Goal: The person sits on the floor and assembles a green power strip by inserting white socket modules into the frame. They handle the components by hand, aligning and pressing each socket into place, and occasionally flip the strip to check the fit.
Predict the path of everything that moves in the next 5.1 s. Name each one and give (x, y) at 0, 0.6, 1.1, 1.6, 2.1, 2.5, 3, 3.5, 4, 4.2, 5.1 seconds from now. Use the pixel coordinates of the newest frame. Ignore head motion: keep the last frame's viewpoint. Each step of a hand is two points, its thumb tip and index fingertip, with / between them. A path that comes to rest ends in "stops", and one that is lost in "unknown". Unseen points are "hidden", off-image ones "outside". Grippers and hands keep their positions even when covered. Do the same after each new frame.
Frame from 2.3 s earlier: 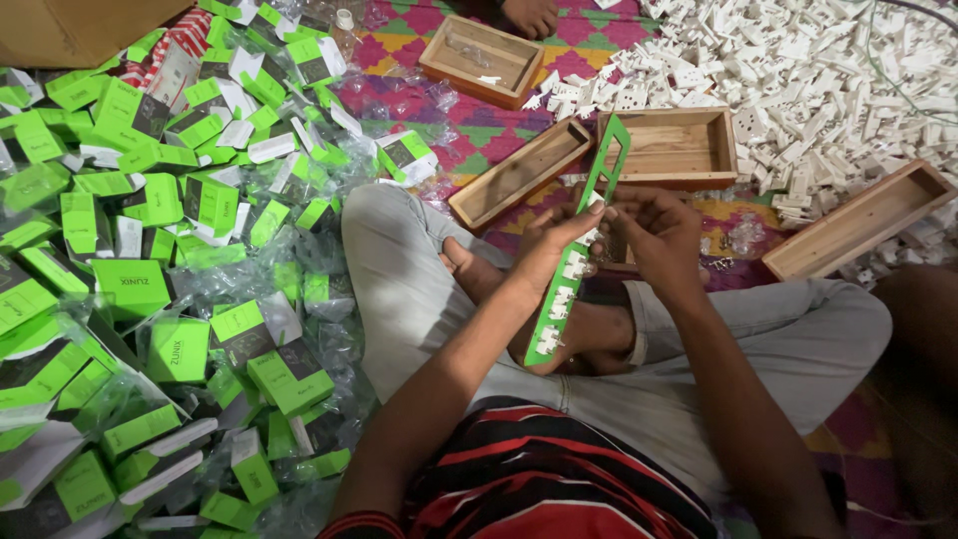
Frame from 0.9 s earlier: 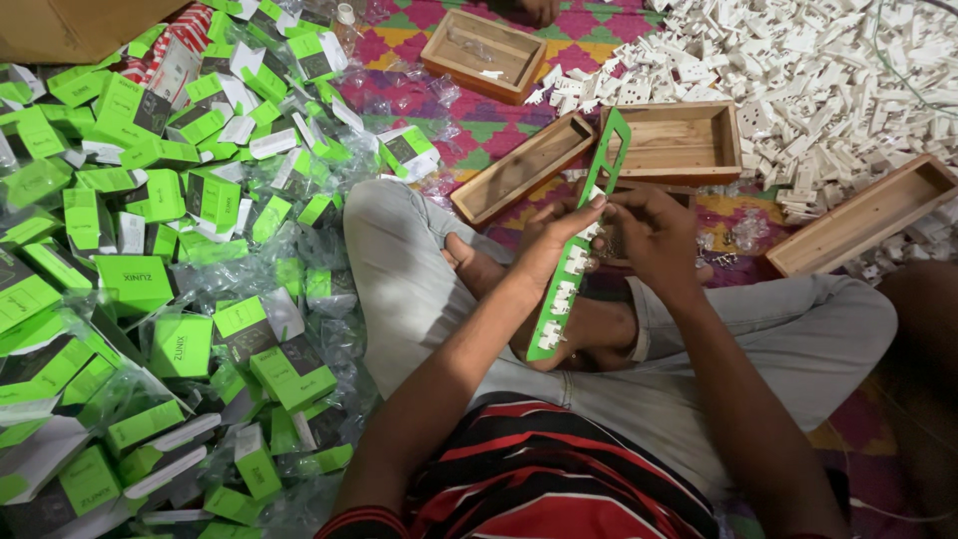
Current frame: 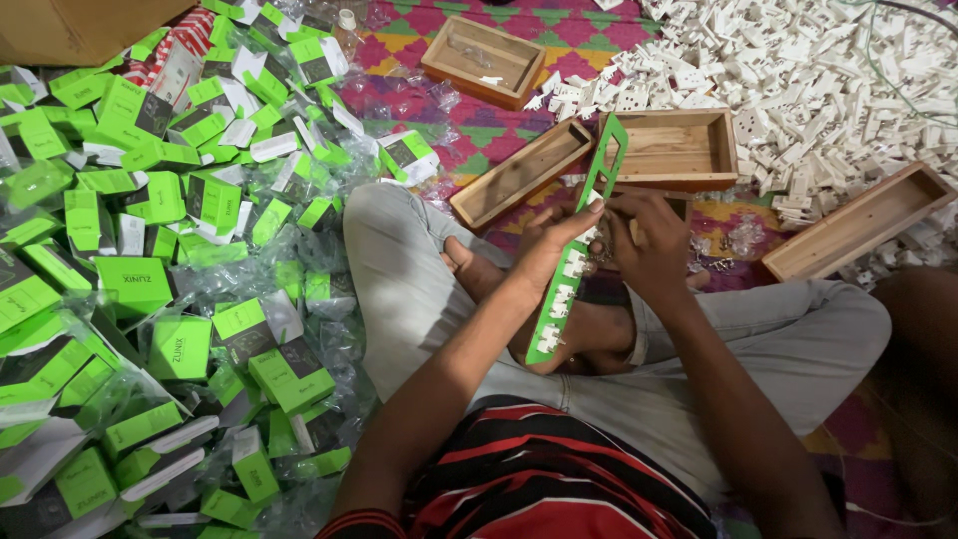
right hand: (611, 215)/(615, 203) (612, 211)/(614, 204) (612, 213)/(614, 208) (608, 210)/(615, 212) (612, 205)/(614, 210) (617, 199)/(604, 222) (630, 197)/(608, 226) (626, 227)/(626, 208) (608, 249)/(607, 228) (613, 243)/(611, 230) (622, 209)/(625, 216)

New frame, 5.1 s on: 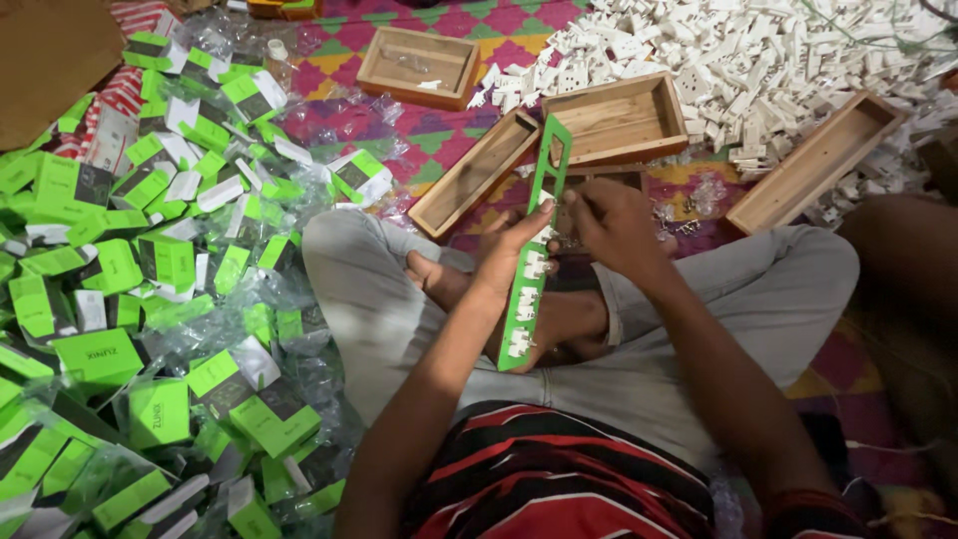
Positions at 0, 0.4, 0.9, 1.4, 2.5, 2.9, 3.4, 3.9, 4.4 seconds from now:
left hand: (547, 206)/(546, 211) (546, 203)/(547, 207) (544, 203)/(543, 210) (542, 205)/(536, 216) (530, 205)/(547, 213) (526, 207)/(551, 217) (533, 208)/(556, 216) (533, 208)/(547, 224) (530, 197)/(544, 210)
right hand: (570, 195)/(575, 201) (570, 203)/(569, 193) (561, 206)/(558, 200) (561, 208)/(559, 202) (549, 213)/(553, 205) (566, 212)/(564, 214) (565, 207)/(570, 220) (563, 225)/(558, 217) (594, 223)/(598, 216)

